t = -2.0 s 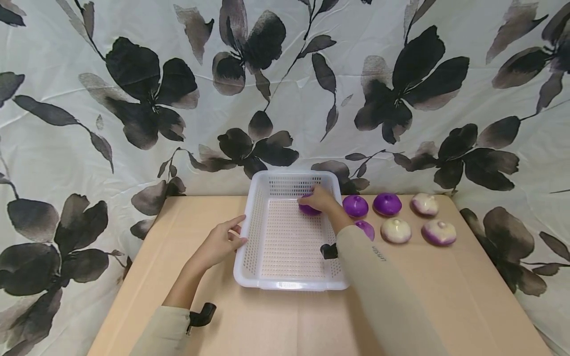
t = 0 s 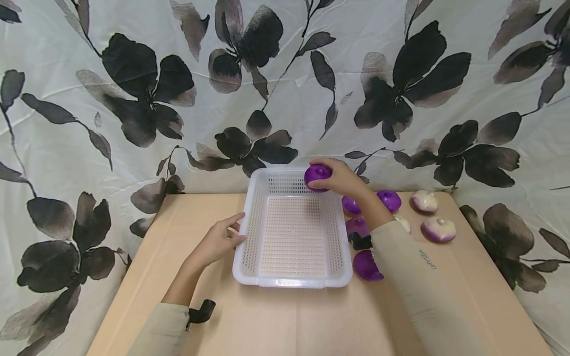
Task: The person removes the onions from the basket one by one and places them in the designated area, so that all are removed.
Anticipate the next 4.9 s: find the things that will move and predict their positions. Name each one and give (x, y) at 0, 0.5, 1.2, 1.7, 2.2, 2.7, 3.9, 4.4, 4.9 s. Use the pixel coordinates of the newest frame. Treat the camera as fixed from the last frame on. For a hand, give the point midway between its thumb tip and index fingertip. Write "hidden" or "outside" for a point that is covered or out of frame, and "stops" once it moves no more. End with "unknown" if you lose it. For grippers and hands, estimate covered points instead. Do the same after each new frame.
dark purple onion: (318, 177) (336, 181) (371, 203) (388, 222) (402, 243) (409, 256) stops
right hand: (308, 173) (326, 178) (362, 201) (379, 221) (395, 242) (401, 257) stops

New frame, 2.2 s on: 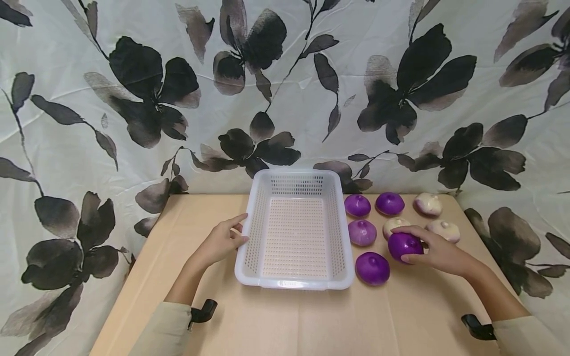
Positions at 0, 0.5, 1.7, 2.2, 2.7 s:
dark purple onion: (405, 246) (412, 260) stops
right hand: (398, 245) (404, 260) stops

